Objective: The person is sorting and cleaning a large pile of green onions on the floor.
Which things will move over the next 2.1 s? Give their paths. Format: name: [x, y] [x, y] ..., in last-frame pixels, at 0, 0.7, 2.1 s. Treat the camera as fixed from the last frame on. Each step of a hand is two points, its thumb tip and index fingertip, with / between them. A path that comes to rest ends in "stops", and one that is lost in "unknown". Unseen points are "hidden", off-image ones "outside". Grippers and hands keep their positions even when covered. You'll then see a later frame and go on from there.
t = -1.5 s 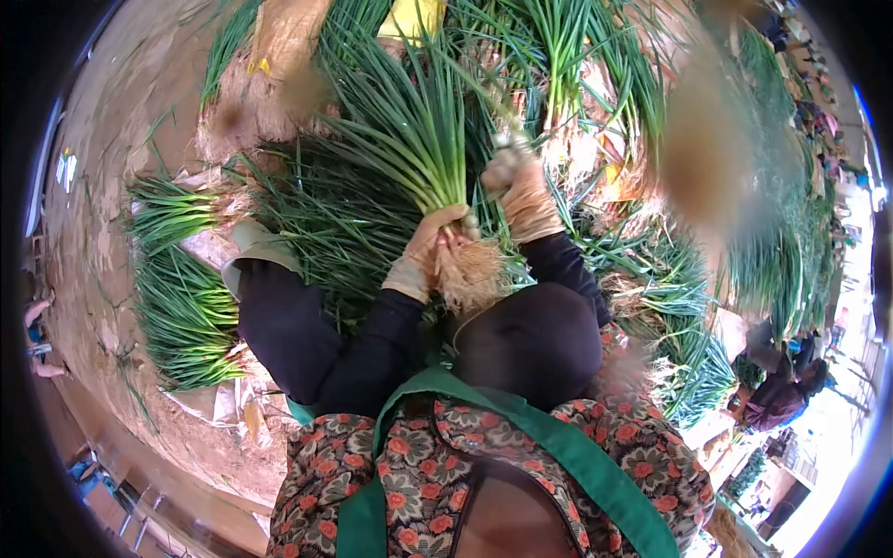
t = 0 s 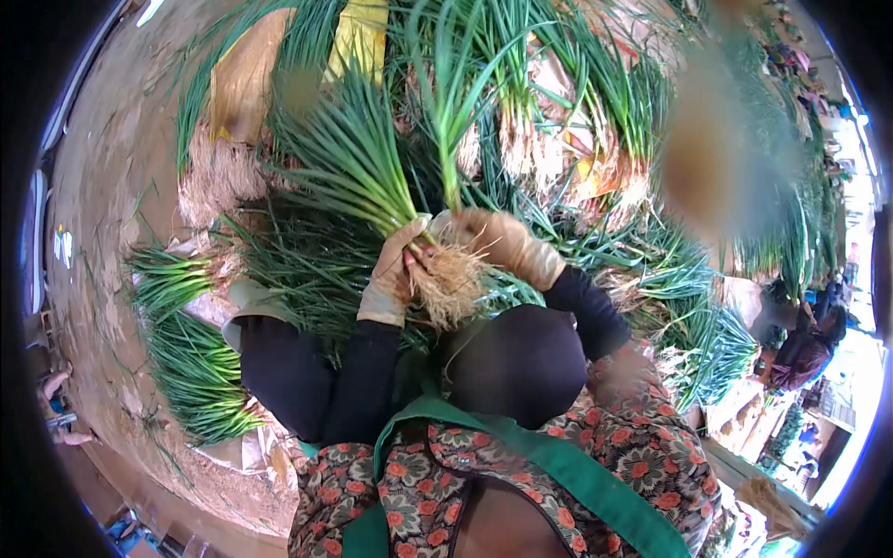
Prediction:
bunch of green onions: [382, 193] [388, 199] [400, 209]
right hand: [465, 238]/[462, 224] [463, 240]/[466, 234] [450, 200]/[447, 206]

